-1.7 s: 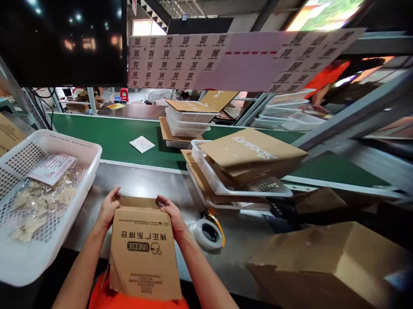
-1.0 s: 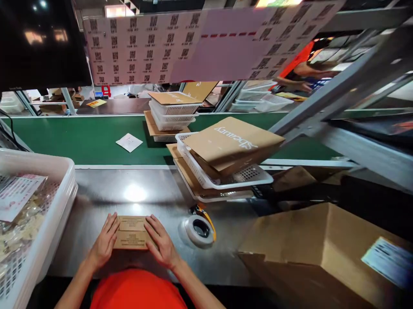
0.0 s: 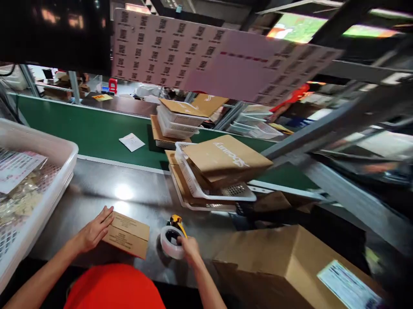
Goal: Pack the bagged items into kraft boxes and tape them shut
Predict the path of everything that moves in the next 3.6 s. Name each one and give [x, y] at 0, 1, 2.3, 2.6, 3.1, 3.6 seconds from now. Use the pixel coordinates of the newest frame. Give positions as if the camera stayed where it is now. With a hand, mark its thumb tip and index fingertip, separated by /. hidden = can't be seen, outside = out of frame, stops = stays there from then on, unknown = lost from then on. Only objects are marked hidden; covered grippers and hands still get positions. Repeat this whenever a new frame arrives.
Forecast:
small printed kraft box: [127, 235] [110, 242] [118, 242] [123, 241] [118, 244] [125, 244]
yellow tape dispenser with clear tape roll: [169, 231] [130, 235] [128, 235] [126, 231] [123, 232] [124, 235]
left hand: [106, 228]/[114, 214] [112, 220]/[117, 228] [100, 218]/[99, 226] [107, 222]/[105, 229] [105, 224]/[100, 228] [118, 209]/[111, 223]

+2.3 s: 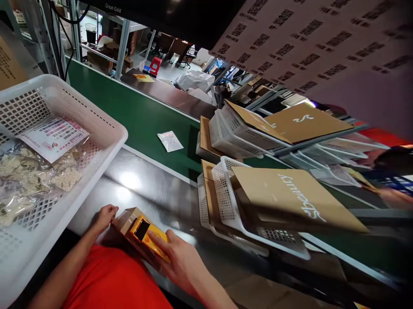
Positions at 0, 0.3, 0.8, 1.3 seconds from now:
small printed kraft box: [132, 236] [136, 235] [131, 236] [140, 243]
left hand: [119, 206]/[115, 212] [123, 211]/[121, 217] [121, 212]/[116, 214] [142, 206]/[131, 217]
right hand: [158, 255]/[148, 232] [158, 252]/[147, 231] [154, 251]/[146, 231] [163, 265]/[155, 248]

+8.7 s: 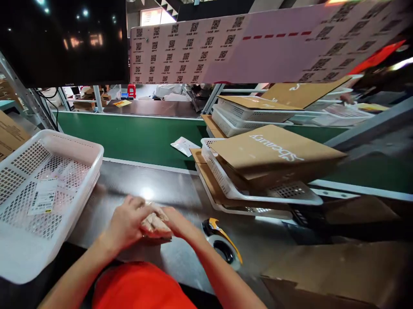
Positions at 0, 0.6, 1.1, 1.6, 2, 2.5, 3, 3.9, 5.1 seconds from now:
small printed kraft box: [152, 230] [145, 223] [144, 223] [145, 221] [148, 221] [148, 221] [145, 222] [143, 224] [161, 242]
yellow tape dispenser with clear tape roll: [221, 244] [221, 244] [221, 244] [221, 244] [221, 244] [221, 244] [221, 244] [221, 244] [217, 255]
clear bags of beige pieces: [155, 223] [149, 231] [133, 224] [135, 225] [135, 225] hidden hidden hidden hidden
left hand: [143, 227]/[152, 215] [150, 240]/[141, 234] [120, 222]/[123, 215] [123, 229]/[127, 215] [125, 232]/[131, 217] [146, 248]/[140, 221] [152, 255]/[149, 241] [134, 234]/[138, 224] [145, 254]/[153, 227]
right hand: [153, 221]/[151, 219] [148, 224]/[145, 230] [145, 223]/[135, 212] [139, 212]/[134, 199] [137, 212]/[134, 201] [146, 226]/[144, 226] [157, 231]/[159, 218] [153, 233]/[150, 210] [225, 256]/[218, 236]

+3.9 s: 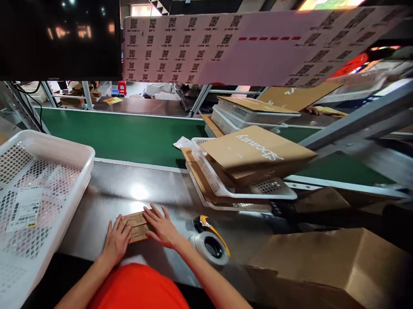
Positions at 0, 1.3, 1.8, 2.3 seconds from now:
small printed kraft box: [137, 227] [155, 245] [150, 245] hidden
yellow tape dispenser with clear tape roll: [210, 241] [208, 253] [167, 243] [167, 246]
left hand: [127, 239]/[132, 228] [139, 258]/[147, 230] [139, 231]/[143, 229] unknown
right hand: [147, 236]/[143, 213] [216, 253]/[209, 234] [182, 252]/[165, 237] [183, 259]/[166, 242]

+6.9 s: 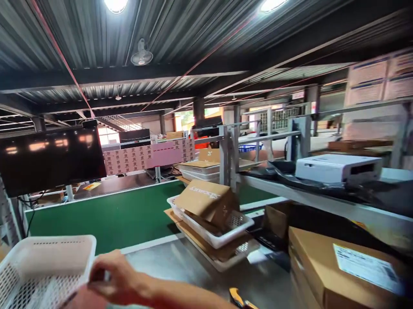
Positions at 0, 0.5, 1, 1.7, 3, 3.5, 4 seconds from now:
shipping label with red-printed back: [84, 299] outside outside outside outside outside outside

